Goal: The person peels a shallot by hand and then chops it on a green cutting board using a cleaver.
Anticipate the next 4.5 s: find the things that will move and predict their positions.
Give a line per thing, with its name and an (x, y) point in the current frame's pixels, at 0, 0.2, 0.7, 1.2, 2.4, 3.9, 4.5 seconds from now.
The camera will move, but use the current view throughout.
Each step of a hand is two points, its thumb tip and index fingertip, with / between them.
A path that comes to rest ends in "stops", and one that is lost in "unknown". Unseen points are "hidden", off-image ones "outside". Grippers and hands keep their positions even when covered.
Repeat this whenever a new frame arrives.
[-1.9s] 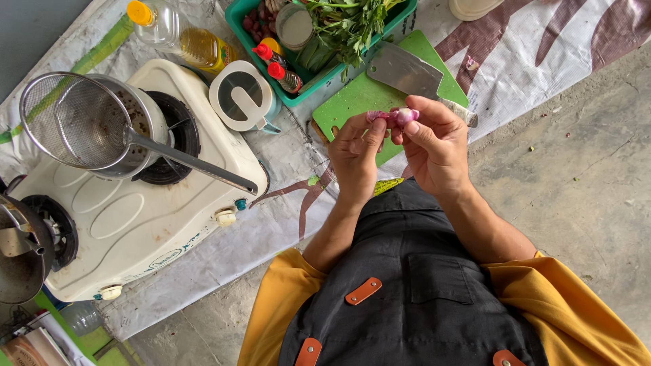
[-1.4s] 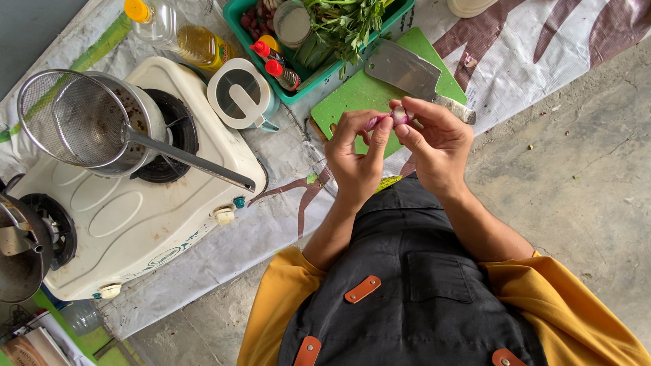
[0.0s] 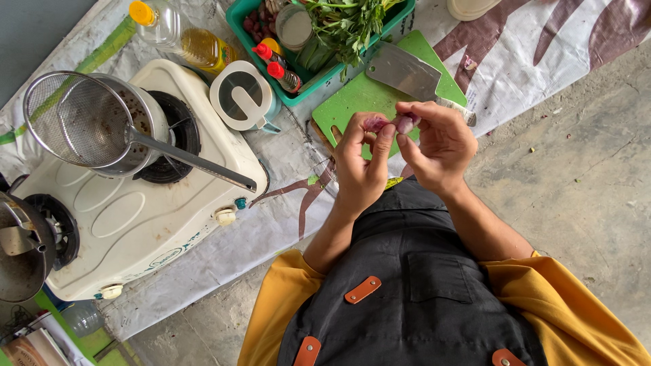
purple shallot: (406, 122) (419, 119) (396, 129) (354, 198) (341, 126) (356, 126) hidden
steel cleaver: (414, 76) (414, 76) (414, 76) (414, 76) (414, 76) (414, 74) (370, 121)
papery purple shallot skin: (375, 124) (367, 120) (339, 146) (335, 252) hidden hidden hidden
small pink shallot clove: hidden hidden hidden hidden (350, 123) (366, 101) (366, 101)
left hand: (391, 127)/(389, 124) (381, 127)/(386, 123) (354, 150)/(352, 151) (342, 249)/(343, 243) (344, 134)/(339, 124) (358, 132)/(353, 122) (361, 133)/(357, 125)
right hand: (399, 137)/(417, 105) (421, 133)/(433, 96) (408, 134)/(399, 102) (368, 197)/(341, 181) (353, 127)/(345, 115) (422, 107)/(431, 93) (391, 151)/(391, 133)

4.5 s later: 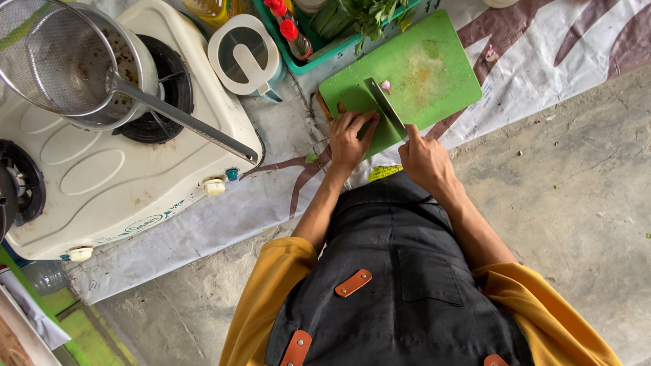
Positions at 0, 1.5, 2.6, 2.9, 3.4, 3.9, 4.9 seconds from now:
steel cleaver: (389, 110) (371, 96) (368, 94) (369, 95) (370, 97) (373, 101) (366, 92)
right hand: (406, 145)/(408, 125) (392, 134)/(398, 122) (391, 132)/(399, 128) (389, 133)/(398, 128) (387, 130)/(396, 125) (397, 133)/(403, 127) (391, 128)/(395, 121)

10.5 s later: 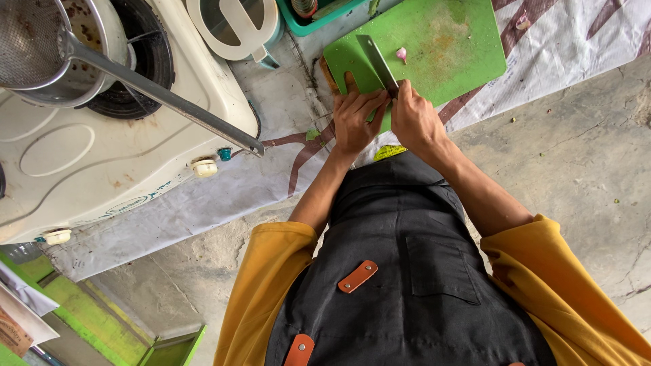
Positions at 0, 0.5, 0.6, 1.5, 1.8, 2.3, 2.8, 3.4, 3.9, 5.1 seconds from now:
steel cleaver: (379, 68) (391, 83) (392, 78) (383, 73) (380, 71) (375, 72) (377, 80) (388, 100) (388, 99) (376, 92)
right hand: (396, 102)/(403, 97) (403, 115)/(413, 106) (403, 113)/(414, 104) (396, 110)/(406, 101) (392, 108)/(402, 101) (391, 105)/(398, 99) (397, 115)/(400, 96) (410, 141)/(410, 117) (412, 135)/(412, 115) (401, 137)/(400, 110)

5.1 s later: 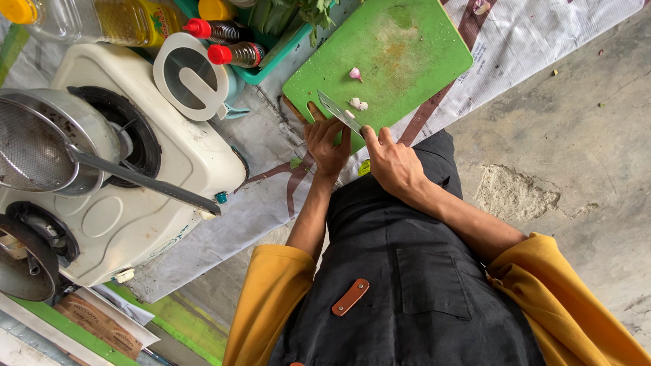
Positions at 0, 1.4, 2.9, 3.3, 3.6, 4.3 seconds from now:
right hand: (375, 153)/(369, 126) (363, 140)/(365, 126) (374, 142)/(378, 135) (368, 148)/(374, 136) stops

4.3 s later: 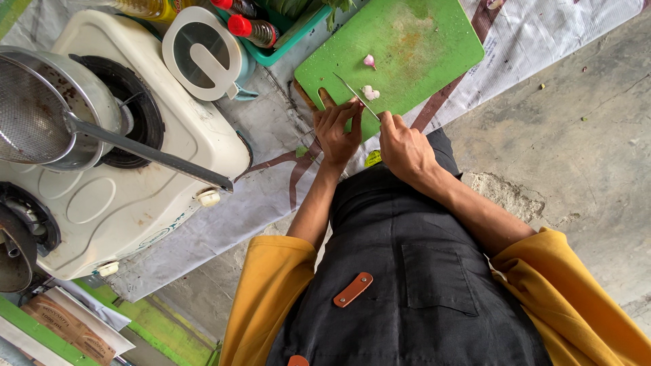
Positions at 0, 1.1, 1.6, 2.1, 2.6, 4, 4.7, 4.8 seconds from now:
steel cleaver: (359, 99) (348, 89) (346, 83) (365, 101) (367, 84) (350, 84) (342, 78) (343, 78)
right hand: (381, 132)/(387, 120) (375, 125)/(378, 111) (374, 117)/(377, 97) (391, 135)/(393, 118) (385, 119)/(391, 106) (372, 120)/(379, 106) (371, 113)/(373, 94) (370, 113)/(372, 95)

